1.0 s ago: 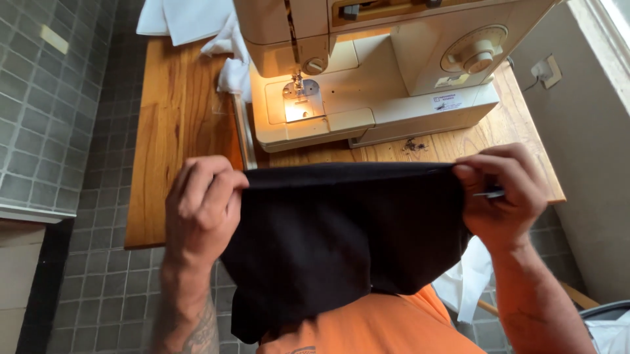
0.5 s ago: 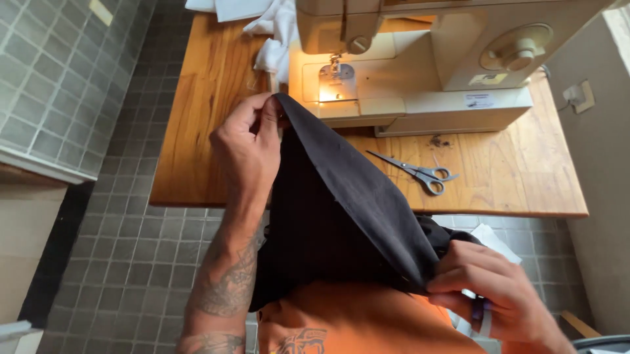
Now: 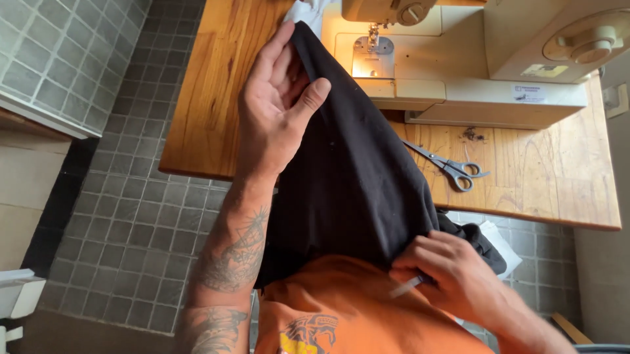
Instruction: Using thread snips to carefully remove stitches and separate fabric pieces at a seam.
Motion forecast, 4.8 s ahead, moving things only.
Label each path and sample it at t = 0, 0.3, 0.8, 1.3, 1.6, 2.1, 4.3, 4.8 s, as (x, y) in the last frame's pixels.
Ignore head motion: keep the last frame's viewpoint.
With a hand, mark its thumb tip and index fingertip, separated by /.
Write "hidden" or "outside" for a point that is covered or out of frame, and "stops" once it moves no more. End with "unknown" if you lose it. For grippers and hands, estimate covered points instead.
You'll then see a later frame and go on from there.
black fabric garment: (354, 177) (347, 185) (339, 171) (335, 168) (340, 165) (354, 167) (410, 180) (385, 195)
small purple and white seam ripper: (408, 285) (441, 240) (372, 197) (361, 182) (374, 206) (468, 178) hidden (537, 196)
left hand: (326, 84)/(289, 26) (329, 94)/(292, 33) (332, 94)/(296, 31) (337, 94)/(299, 33) (334, 92)/(297, 32) (304, 76)/(290, 49) (168, 105)/(192, 122) (229, 131)/(240, 130)
right hand: (393, 273)/(396, 272) (421, 220)/(418, 234) (354, 164)/(358, 162) (346, 152)/(348, 146) (368, 171)/(370, 172) (443, 164)/(439, 157) unknown

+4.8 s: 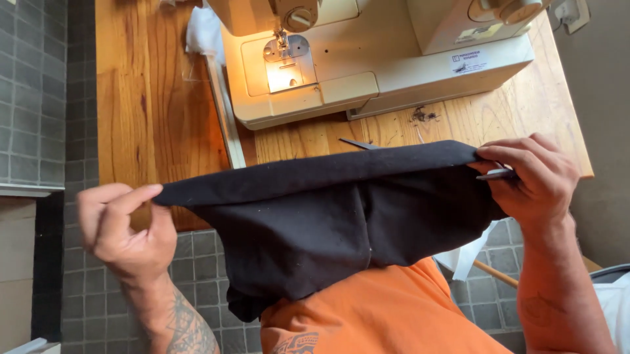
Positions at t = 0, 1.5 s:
black fabric garment: (335, 216) (347, 206)
left hand: (146, 191)/(156, 190) (182, 171)/(167, 147)
right hand: (475, 158)/(483, 152) (498, 153)/(497, 151)

